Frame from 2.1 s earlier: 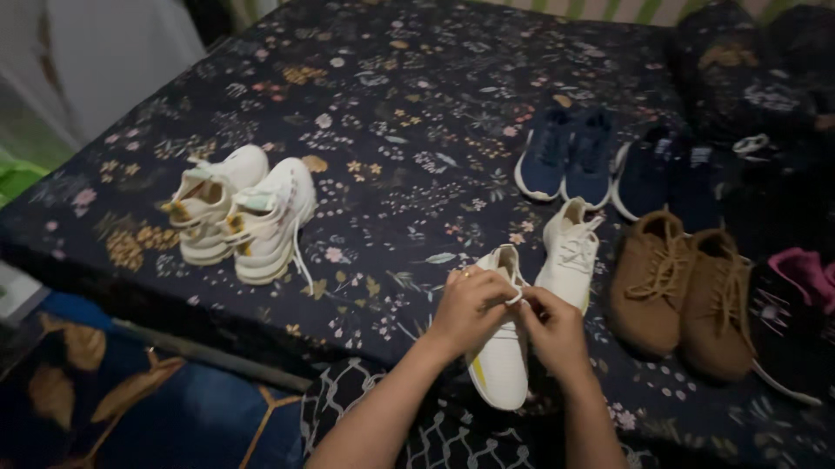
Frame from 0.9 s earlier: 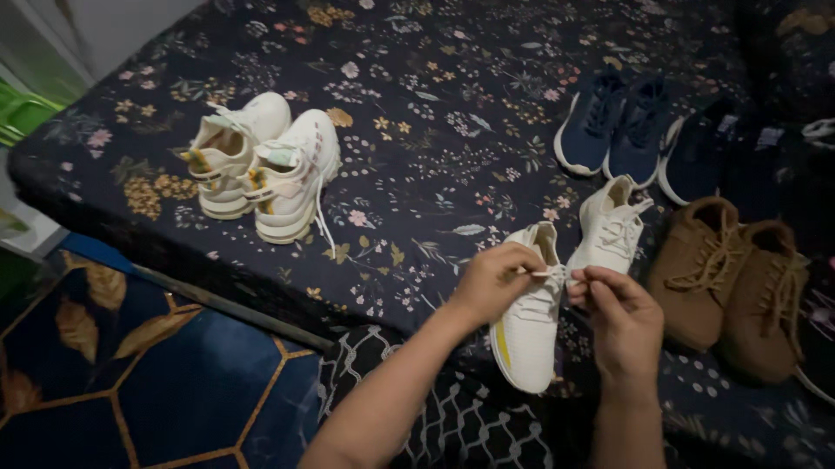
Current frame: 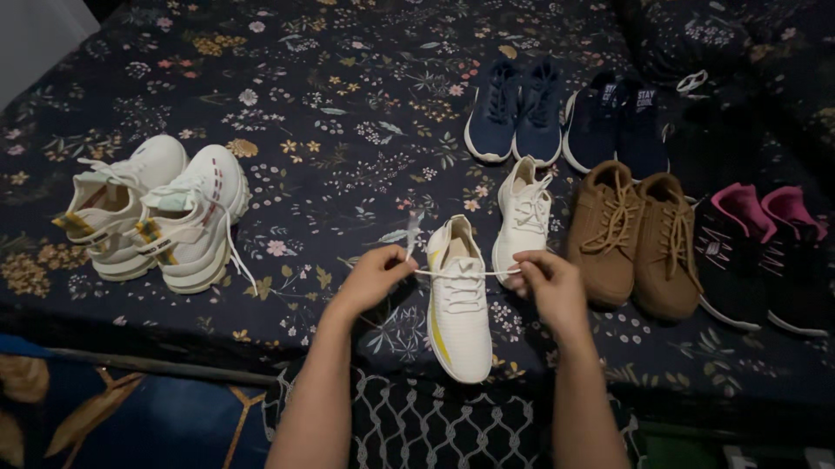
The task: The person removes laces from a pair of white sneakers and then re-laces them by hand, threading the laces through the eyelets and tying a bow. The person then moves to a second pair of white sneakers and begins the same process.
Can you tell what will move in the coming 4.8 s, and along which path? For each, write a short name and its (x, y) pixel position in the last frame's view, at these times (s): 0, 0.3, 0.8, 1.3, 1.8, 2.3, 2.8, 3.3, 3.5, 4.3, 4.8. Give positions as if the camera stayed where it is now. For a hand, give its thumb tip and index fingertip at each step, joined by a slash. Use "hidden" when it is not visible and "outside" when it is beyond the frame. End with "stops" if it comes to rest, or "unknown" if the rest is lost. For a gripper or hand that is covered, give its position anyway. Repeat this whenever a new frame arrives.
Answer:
left hand: (414, 263)/(411, 266) (421, 251)/(396, 229) (452, 280)/(447, 274) (443, 266)/(440, 264) (453, 262)/(456, 265) (459, 273)/(467, 267) (460, 278)/(468, 268) (461, 268)/(444, 252) (464, 276)/(451, 257) (469, 278)/(465, 272) (463, 280)/(467, 267)
right hand: (523, 263)/(515, 257) (494, 278)/(497, 253) (492, 277)/(493, 268) (496, 280)/(496, 284) (488, 284)/(481, 280) (490, 279)/(481, 269) (487, 275)/(489, 262) (488, 278)/(484, 270) (478, 287)/(473, 279) (483, 275)/(483, 267) (477, 280)/(476, 274)

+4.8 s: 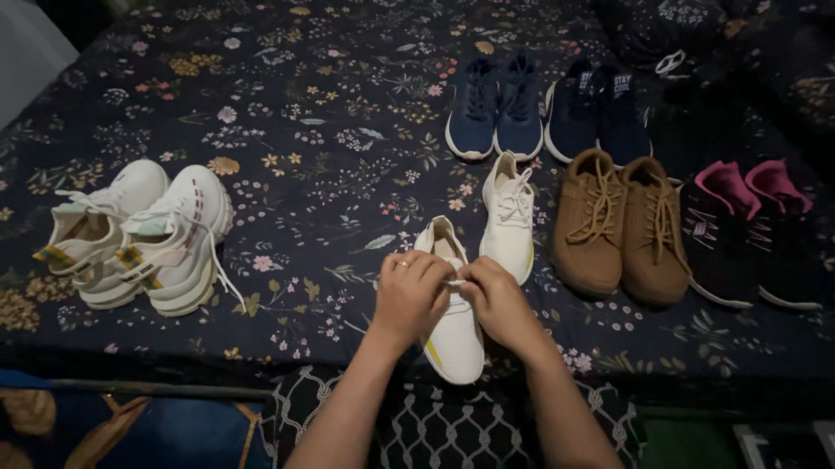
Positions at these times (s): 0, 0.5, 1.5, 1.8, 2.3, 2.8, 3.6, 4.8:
white knit sneaker with yellow stripe: (450, 307) (446, 305) (451, 305) (448, 305) (451, 305) (448, 305) (450, 306) (458, 214)
left hand: (446, 286)/(448, 273) (449, 285)/(441, 278) (430, 290)/(425, 281) (449, 275)/(446, 269) (440, 275)/(441, 274) (437, 275)/(433, 256) (453, 284)/(445, 270) (291, 217)/(264, 196)
right hand: (461, 284)/(460, 278) (463, 281)/(459, 280) (485, 259)/(488, 253) (475, 266)/(472, 253) (479, 266)/(485, 258) (478, 263)/(465, 249) (463, 265)/(466, 264) (498, 270)/(521, 241)

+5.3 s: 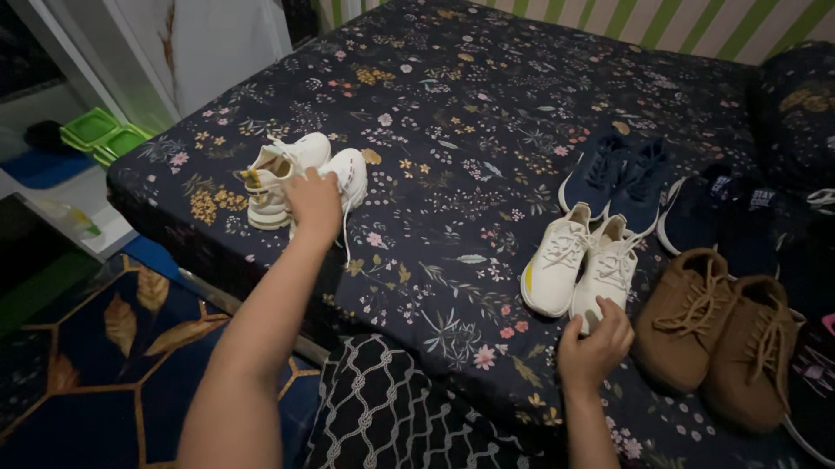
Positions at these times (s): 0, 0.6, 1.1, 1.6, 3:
chunky white sneaker with red dashes: (333, 193) (449, 289) (507, 322) (494, 317) (489, 316)
left hand: (337, 190)/(329, 182) (449, 240)/(464, 228) (485, 273)/(495, 270) (499, 297)/(495, 275) (454, 258)/(469, 262)
right hand: (578, 317)/(601, 299) (537, 327)/(536, 297) (519, 319)/(546, 284) (518, 291)/(519, 274) (527, 257)/(534, 256)

